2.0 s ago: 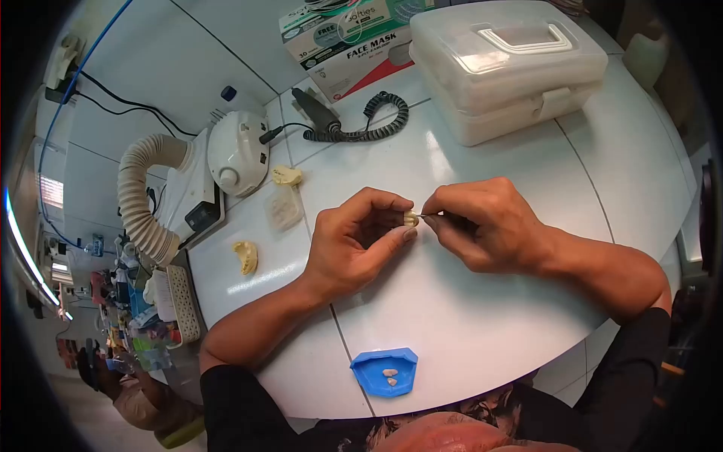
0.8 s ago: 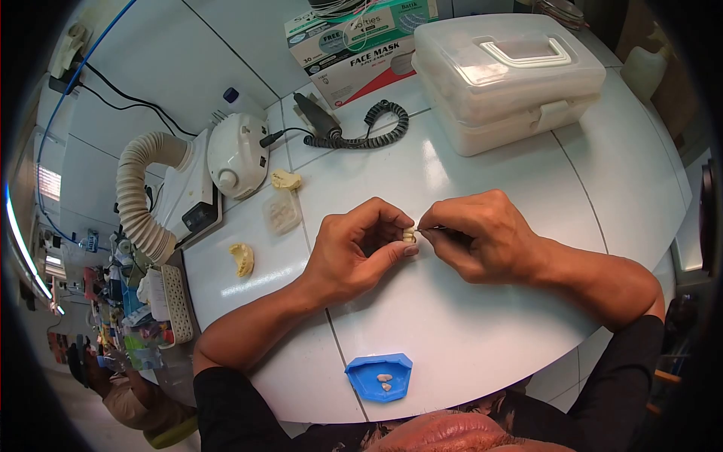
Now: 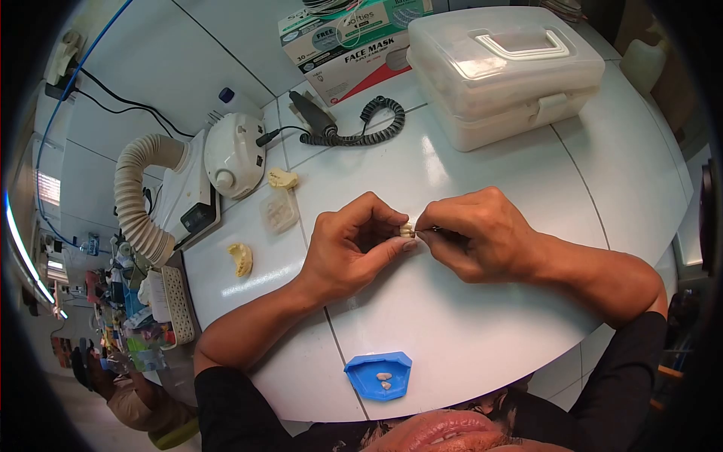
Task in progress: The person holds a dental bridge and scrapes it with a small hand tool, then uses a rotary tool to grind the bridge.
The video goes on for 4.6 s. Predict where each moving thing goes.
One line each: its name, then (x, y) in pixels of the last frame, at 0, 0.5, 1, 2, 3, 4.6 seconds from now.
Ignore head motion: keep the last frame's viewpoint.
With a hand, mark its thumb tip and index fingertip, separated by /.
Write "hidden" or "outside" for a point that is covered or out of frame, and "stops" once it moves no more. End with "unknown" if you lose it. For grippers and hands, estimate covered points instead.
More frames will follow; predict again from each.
left hand: (403, 245)/(399, 227) (400, 237)/(402, 218) (403, 239)/(402, 220) (404, 245)/(401, 223) (402, 235)/(403, 213) (405, 244)/(404, 228)

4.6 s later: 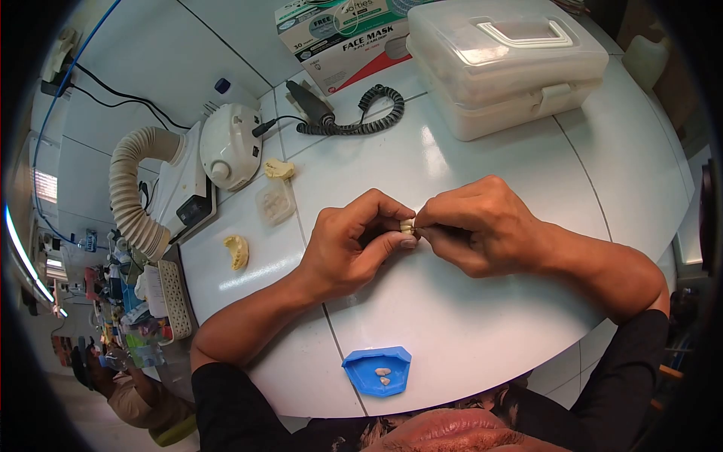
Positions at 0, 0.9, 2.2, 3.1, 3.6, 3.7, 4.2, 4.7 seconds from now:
thin metal scraping tool: (427, 226) (428, 230) (434, 230) (427, 211) (423, 217) (422, 219) (417, 226) (415, 224)
right hand: (433, 228)/(427, 228) (438, 231)/(431, 234) (445, 236)/(443, 237) (436, 219)/(438, 213) (429, 220)/(393, 208) (430, 223)/(394, 211) (427, 227)/(418, 218) (426, 229)/(422, 219)

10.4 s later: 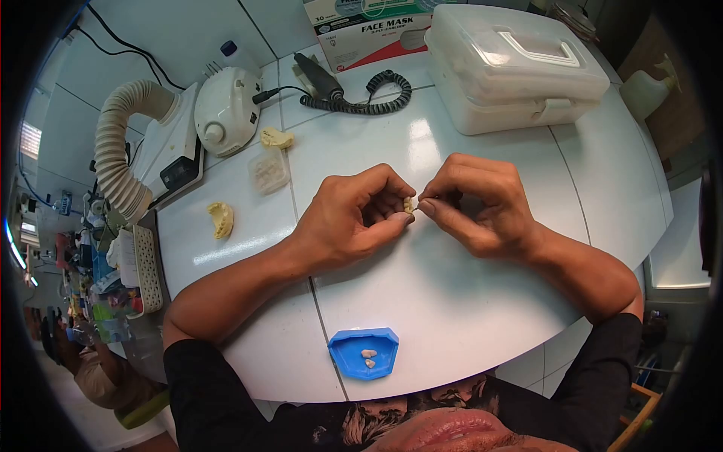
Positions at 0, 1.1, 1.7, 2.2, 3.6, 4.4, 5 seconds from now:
right hand: (428, 206)/(433, 202) (426, 210)/(428, 204) (426, 210)/(430, 205) (428, 217)/(430, 213) (427, 208)/(420, 197) stops

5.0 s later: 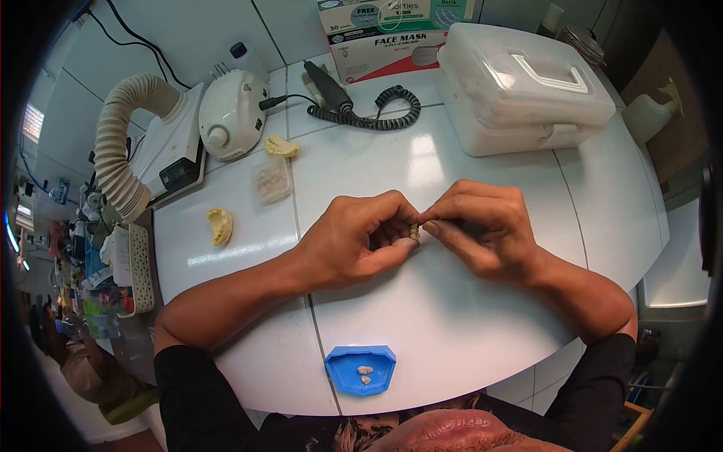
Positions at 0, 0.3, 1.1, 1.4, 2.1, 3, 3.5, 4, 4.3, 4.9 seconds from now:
thin metal scraping tool: (421, 225) (423, 225) (422, 228) (425, 228) (425, 217) (420, 223) (422, 226) (420, 224) (424, 226) (477, 165)
right hand: (435, 227)/(432, 219) (438, 225)/(433, 219) (434, 230)/(431, 224) (438, 227)/(435, 221) (436, 219)/(431, 212) (436, 227)/(431, 217) (434, 229)/(433, 217) (437, 228)/(434, 216) (438, 230)/(435, 220) (491, 151)/(478, 166)

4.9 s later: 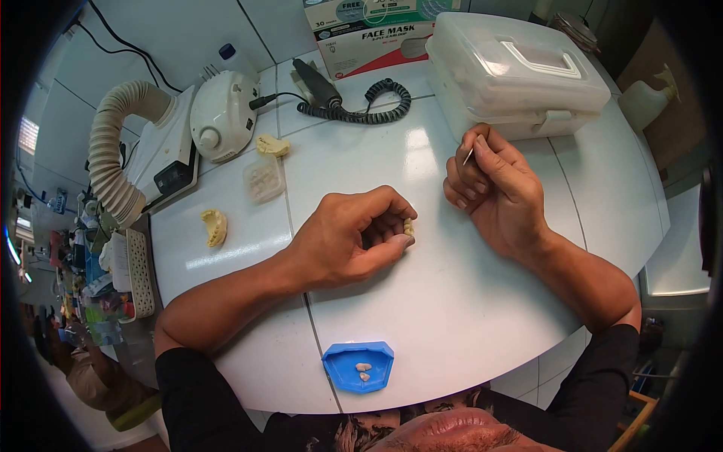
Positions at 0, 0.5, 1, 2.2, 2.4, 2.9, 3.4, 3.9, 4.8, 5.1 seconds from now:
thin metal scraping tool: (469, 155) (471, 153) (464, 158) (464, 161) (455, 173) (420, 209) (420, 212) (422, 216) (421, 222) (425, 226)
left hand: (404, 243)/(410, 220) (406, 239)/(404, 217) (403, 236)/(400, 214) (399, 238)/(403, 212) (399, 236)/(404, 211) (394, 234)/(406, 210) (396, 237)/(407, 211) (399, 236)/(399, 210) (401, 241)/(404, 218) (401, 244)/(404, 220)
right hand: (482, 140)/(470, 155) (481, 136)/(471, 153) (474, 141)/(464, 156) (476, 145)/(463, 158) (461, 166)/(452, 172) (430, 215)/(418, 201) (430, 216)/(415, 203) (433, 223)/(428, 212) (431, 229)/(429, 219) (432, 232)/(430, 222)

